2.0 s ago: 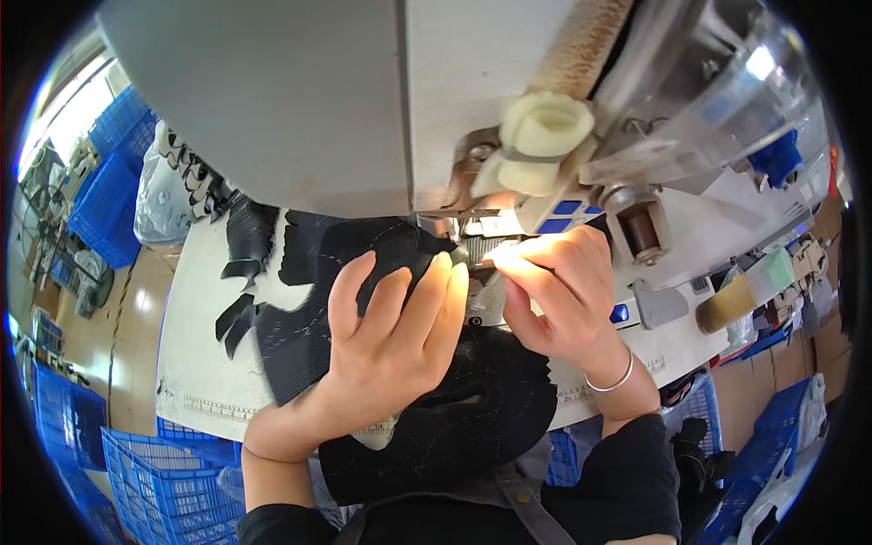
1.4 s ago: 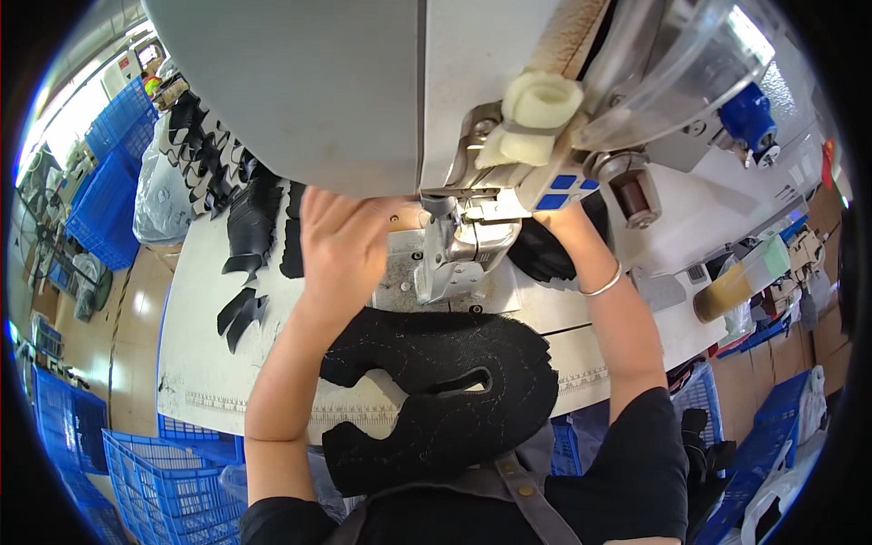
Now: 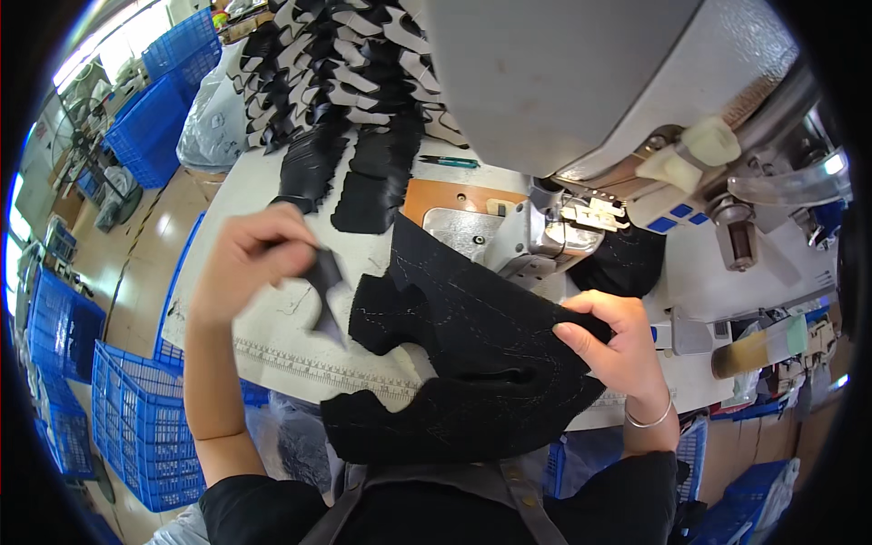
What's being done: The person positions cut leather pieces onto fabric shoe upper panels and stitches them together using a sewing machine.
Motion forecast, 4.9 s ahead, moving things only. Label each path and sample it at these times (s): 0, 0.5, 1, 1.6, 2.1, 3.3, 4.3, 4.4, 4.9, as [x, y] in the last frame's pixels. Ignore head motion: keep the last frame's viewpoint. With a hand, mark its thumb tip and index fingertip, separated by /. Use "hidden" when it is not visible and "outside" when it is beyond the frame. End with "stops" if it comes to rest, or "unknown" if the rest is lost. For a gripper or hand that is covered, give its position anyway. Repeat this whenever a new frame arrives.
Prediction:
black mesh shoe upper panel: [504, 352] [522, 357] [524, 355] [540, 329] [533, 324] [525, 296] [507, 319] [513, 322] [521, 314]
curved black leather piece: [324, 289] [521, 335] [524, 319] [531, 249] [526, 253] [531, 239] [536, 261] [538, 261] [550, 257]
left hand: [304, 260]/[312, 250] [509, 301]/[521, 275] [506, 294]/[520, 267] [523, 211]/[511, 187] [485, 246]/[493, 204] [488, 254]/[516, 237] [473, 318]/[484, 234] [470, 311]/[480, 230] [483, 325]/[485, 233]
right hand: [558, 332]/[561, 318] [555, 319]/[554, 300] [539, 315]/[544, 296] [587, 241]/[580, 269] [570, 257]/[582, 240] [604, 299]/[623, 255] [600, 261]/[588, 247] [589, 265]/[578, 255] [591, 265]/[589, 243]

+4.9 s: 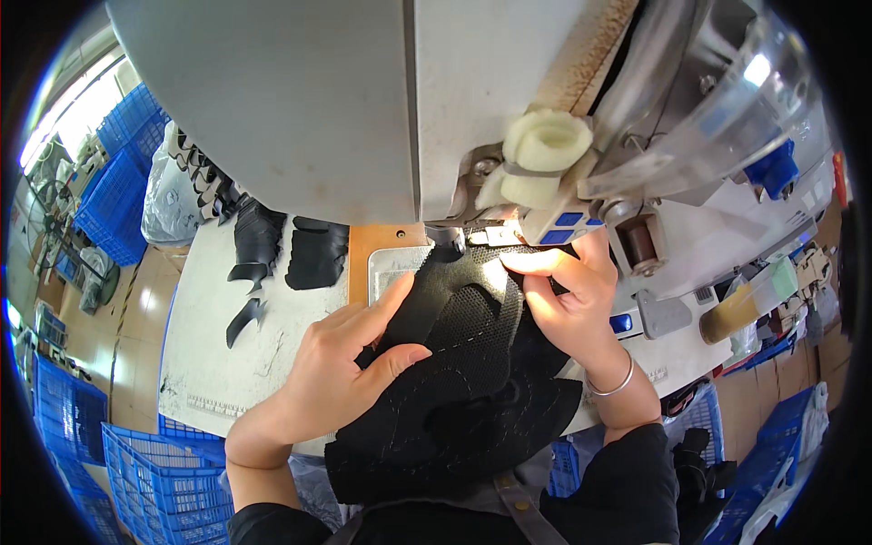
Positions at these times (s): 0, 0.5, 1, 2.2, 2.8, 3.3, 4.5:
black mesh shoe upper panel: [456, 343] [452, 327] [468, 305] [500, 295] [464, 306] [463, 305] [447, 299]
curved black leather piece: [470, 283] [427, 261] [469, 262] hidden hidden hidden hidden
black leather strip: hidden hidden hidden hidden [308, 280] [308, 280] [336, 288]
left hand: [424, 360]/[406, 273] [402, 299]/[393, 250] [430, 304]/[462, 278] [425, 261]/[431, 239] [437, 282]/[456, 260] [420, 260]/[429, 243] [335, 301]/[334, 276]
right hand: [529, 275]/[517, 256] [522, 271]/[508, 254] [496, 288]/[490, 264] [451, 312]/[455, 282] [481, 329]/[475, 324] [504, 309]/[484, 284] [486, 402]/[472, 395]

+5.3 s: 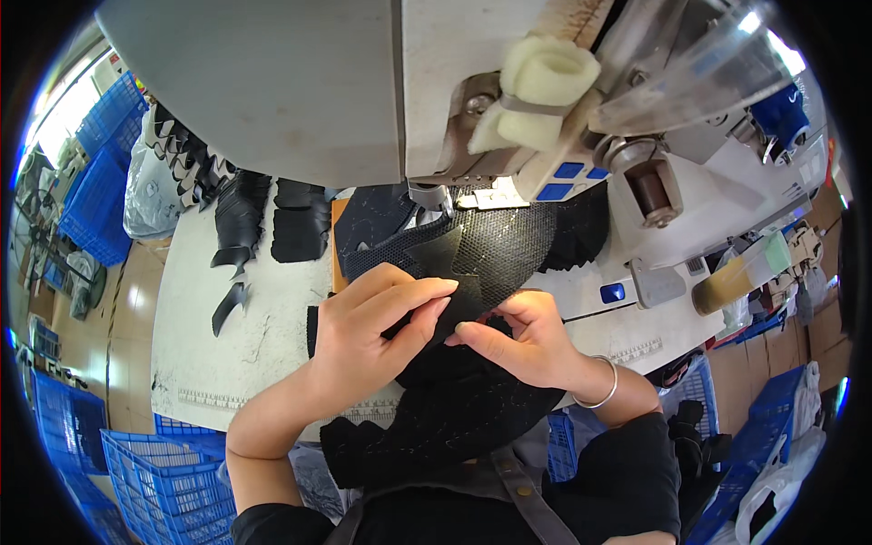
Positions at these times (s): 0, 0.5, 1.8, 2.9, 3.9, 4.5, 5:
black mesh shoe upper panel: [477, 259] [453, 266] [432, 275] [432, 273] [425, 233] [452, 232] [500, 227]
black leather strip: [450, 305] [433, 319] [418, 323] [439, 310] [472, 237] [463, 232] hidden
left hand: [434, 302]/[447, 281] [442, 263]/[411, 247] [444, 247]/[430, 258] [447, 235]/[448, 244] [439, 292]/[462, 263] [416, 253]/[431, 249] [396, 228]/[413, 230]
right hand: [457, 333]/[456, 339] [477, 309]/[479, 343] [472, 287]/[466, 324] [486, 267]/[489, 303] [479, 260]/[471, 284] [512, 268]/[497, 252] [486, 273]/[472, 260]

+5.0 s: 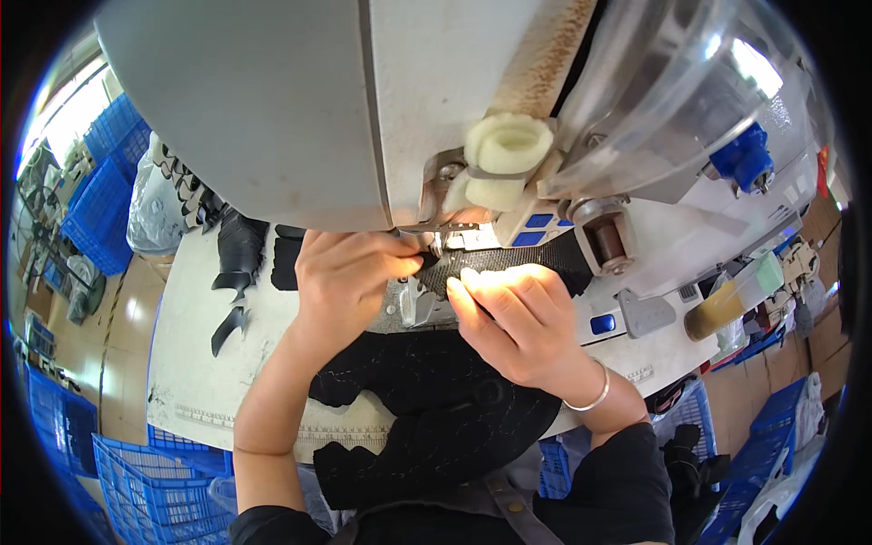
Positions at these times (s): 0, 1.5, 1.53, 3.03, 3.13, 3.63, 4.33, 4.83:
black mesh shoe upper panel: [484, 264] [532, 267] [574, 252] stops
black mesh shoe upper panel: [501, 395] [501, 395] [501, 395] [455, 380] [458, 370] [461, 352] [449, 348] [440, 329]
curved black leather piece: [228, 328] hidden hidden [424, 351] [423, 317] [431, 276] [437, 291] [425, 275]
left hand: [391, 261]/[407, 263] [313, 261]/[308, 256] [292, 272]/[281, 265] [411, 320]/[421, 289] [412, 298]/[418, 270] [419, 247]/[417, 220] [395, 306]/[423, 289] [392, 282]/[413, 262]
right hand: [475, 305]/[461, 293] [534, 293]/[535, 251] [523, 317]/[524, 271] [474, 326]/[475, 300] [476, 304]/[472, 275] [489, 247]/[499, 284] [478, 279]/[478, 268] [474, 273]/[474, 263]

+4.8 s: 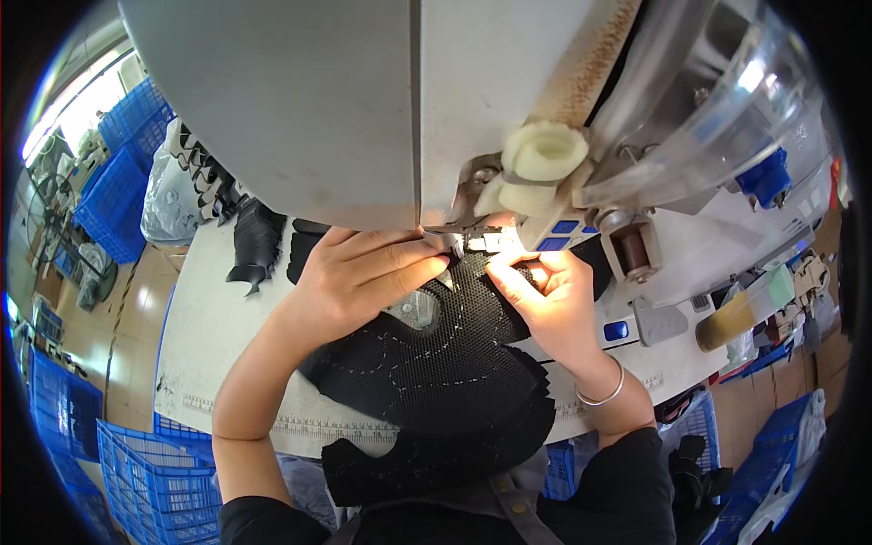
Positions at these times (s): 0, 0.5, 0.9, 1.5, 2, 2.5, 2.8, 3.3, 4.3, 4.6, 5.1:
black mesh shoe upper panel: [456, 330] [446, 303] [454, 353] [454, 351] [446, 328] [459, 300] [473, 283] [482, 292] [461, 314] [457, 316] [433, 298]
curved black leather piece: [444, 275] [444, 280] [462, 290] [473, 284] [422, 258] [469, 263] hidden hidden hidden hidden hidden
left hand: [409, 281]/[431, 263] [409, 357]/[431, 321] [422, 348]/[412, 260] [424, 349]/[411, 272] [399, 303]/[385, 250] [436, 315]/[456, 280] [419, 300]/[441, 271] [414, 277]/[429, 258] [427, 284]/[446, 263] [416, 291]/[412, 273] [315, 272]/[322, 234]
right hand: [490, 275]/[491, 265] [499, 301]/[481, 273] [530, 281]/[510, 268] [522, 285]/[509, 268] [522, 274]/[497, 257] [493, 294]/[487, 276] [471, 313]/[474, 289] [445, 305]/[455, 280] [478, 330]/[475, 325] [509, 314]/[496, 281] [474, 295]/[478, 294]

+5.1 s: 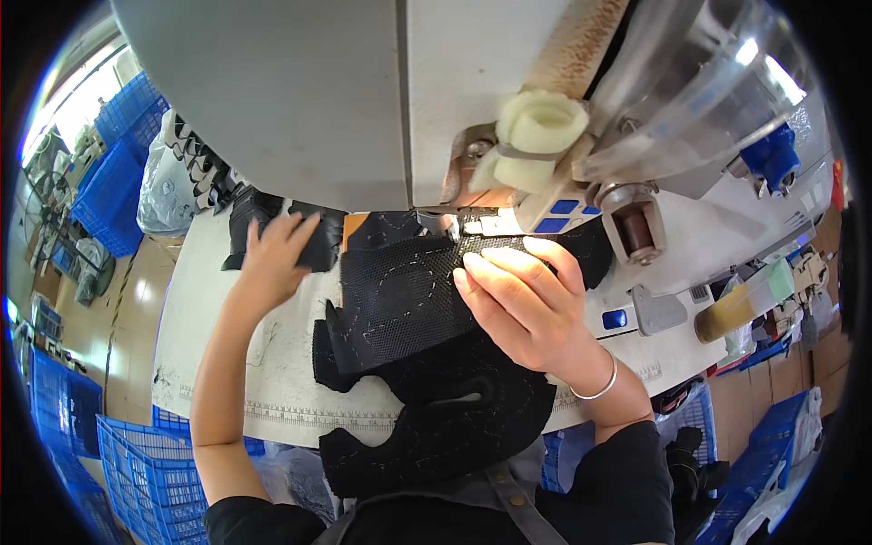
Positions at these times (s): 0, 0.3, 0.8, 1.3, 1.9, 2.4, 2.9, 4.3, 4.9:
black mesh shoe upper panel: [429, 286] [426, 290] [459, 279] [475, 274] [477, 275] [453, 285] [443, 293] [442, 257] [459, 265]
curved black leather piece: hidden hidden [414, 253] [437, 260] [437, 262] hidden hidden hidden hidden
black leather strip: [317, 259] [309, 260] [369, 332] [433, 317] [439, 316] [426, 335] [416, 344] [465, 257] [454, 254]
left hand: [311, 261]/[318, 222] [309, 276]/[309, 261] [390, 315]/[398, 281] [434, 306]/[442, 287] [437, 307]/[440, 286] [452, 271]/[429, 256] [451, 260]/[453, 268] [432, 310]/[437, 265] [413, 256]/[433, 258]
right hand: [471, 283]/[475, 282] [489, 295]/[474, 278] [446, 374]/[439, 350] [445, 343]/[440, 337] [453, 326]/[445, 351] [474, 319]/[473, 363] [474, 315]/[470, 363] [473, 278]/[464, 308] [513, 286]/[501, 268]

